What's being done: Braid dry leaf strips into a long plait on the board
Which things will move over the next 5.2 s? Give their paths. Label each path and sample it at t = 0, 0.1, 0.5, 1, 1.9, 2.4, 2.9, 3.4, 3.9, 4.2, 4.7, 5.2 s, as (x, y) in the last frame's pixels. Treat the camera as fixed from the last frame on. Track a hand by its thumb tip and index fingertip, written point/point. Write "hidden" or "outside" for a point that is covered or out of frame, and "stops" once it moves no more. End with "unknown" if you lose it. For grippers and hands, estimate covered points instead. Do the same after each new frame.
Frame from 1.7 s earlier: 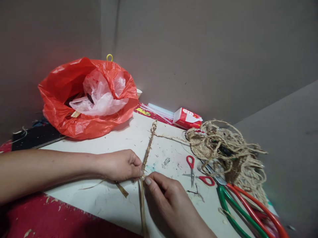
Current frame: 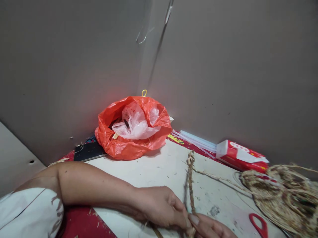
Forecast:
braided dry leaf plait: (191, 193) (203, 197) (232, 200) (211, 197) (206, 190) (208, 194) (208, 198) (207, 195) (208, 186) (207, 185) stops
wide dry leaf strip: (115, 136) (115, 136) (115, 136) (115, 136) hidden hidden (136, 79) hidden (181, 234) outside (175, 231) (170, 233)
left hand: (195, 229)/(186, 230) (195, 213)/(189, 222) (179, 160)/(169, 163) (187, 160)/(181, 155) (117, 138)/(114, 134) unknown

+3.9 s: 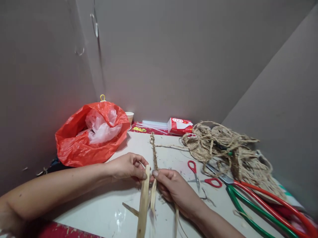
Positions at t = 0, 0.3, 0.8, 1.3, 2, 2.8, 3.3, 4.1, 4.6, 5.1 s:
braided dry leaf plait: (155, 159) (154, 159) (154, 160) (154, 159) (155, 161) (156, 161) (153, 163) (151, 163) (148, 165) (148, 165)
wide dry leaf strip: (144, 204) (146, 207) (142, 203) (141, 207) (142, 205) (69, 113) (106, 164) stops
left hand: (152, 180)/(148, 170) (155, 179)/(151, 170) (154, 175)/(150, 171) (149, 179)/(148, 175) (153, 181)/(149, 170) (89, 91)/(92, 80) (155, 176)/(150, 179) (152, 179)/(148, 177) (151, 184)/(147, 181) (150, 192)/(147, 189)
right hand: (153, 170)/(153, 182) (150, 172)/(154, 186) (151, 174)/(158, 186) (150, 176)/(158, 188) (153, 178)/(162, 188) (154, 177)/(161, 187) (149, 180)/(149, 190) (151, 177)/(148, 188) (153, 179)/(154, 194) (152, 179)/(154, 197)

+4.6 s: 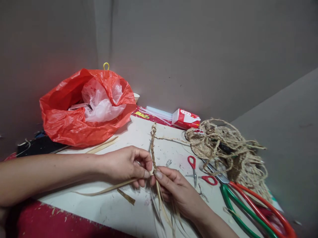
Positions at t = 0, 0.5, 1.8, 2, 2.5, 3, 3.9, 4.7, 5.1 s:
left hand: (155, 177)/(150, 173) (153, 185)/(149, 182) (150, 184)/(145, 182) (150, 183)/(146, 180) (153, 184)/(147, 180) (148, 178)/(147, 182) (150, 186)/(150, 180) (150, 180)/(153, 174) (149, 182)/(147, 192)
right hand: (156, 171)/(153, 185) (155, 171)/(153, 189) (148, 184)/(154, 196) (146, 186)/(159, 197) (151, 181)/(166, 195) (147, 182)/(158, 197) (147, 180)/(146, 199) (151, 175)/(150, 188) (147, 181)/(147, 197)

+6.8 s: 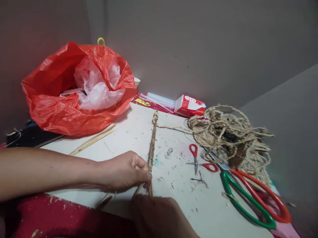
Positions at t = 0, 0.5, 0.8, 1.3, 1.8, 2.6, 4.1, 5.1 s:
left hand: (155, 179)/(147, 186) (159, 177)/(147, 179) (151, 179)/(146, 187) (134, 192)/(138, 193) (132, 227)/(121, 235) (144, 167)/(142, 181) (158, 174)/(145, 182) (149, 168)/(141, 174)
right hand: (131, 206)/(139, 222) (151, 164)/(144, 179) (148, 168)/(155, 191) (146, 168)/(149, 191) (145, 171)/(144, 186) (146, 173)/(144, 187) (168, 176)/(172, 199) (149, 169)/(160, 190)

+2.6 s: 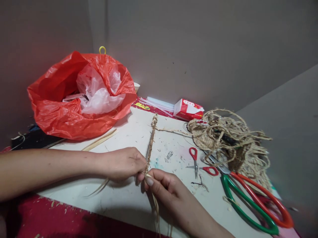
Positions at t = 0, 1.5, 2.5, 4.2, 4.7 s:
braided dry leaf plait: (150, 149) (154, 151) (154, 150) (151, 150) (147, 156)
left hand: (145, 171)/(143, 185) (158, 177)/(145, 186) (149, 172)/(142, 178) (149, 179)/(142, 189) (142, 183)/(138, 185)
right hand: (146, 177)/(144, 191) (168, 179)/(172, 203) (149, 172)/(161, 194) (144, 182)/(146, 197) unknown

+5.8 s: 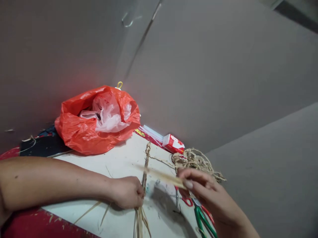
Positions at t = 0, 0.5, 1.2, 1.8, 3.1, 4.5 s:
braided dry leaf plait: (145, 174) (148, 167) (146, 162) (146, 162) (145, 161) (148, 165)
wide dry leaf strip: (164, 177) (141, 211) (135, 218) (126, 216) hidden (177, 163)
left hand: (137, 204)/(135, 205) (153, 196)/(151, 203) (146, 182)/(142, 188) (150, 178)/(143, 185) (147, 179)/(142, 185) (153, 181)/(145, 190)
right hand: (181, 180)/(177, 182) (147, 203)/(150, 193) (140, 197)/(144, 199) (138, 194)/(143, 204) unknown

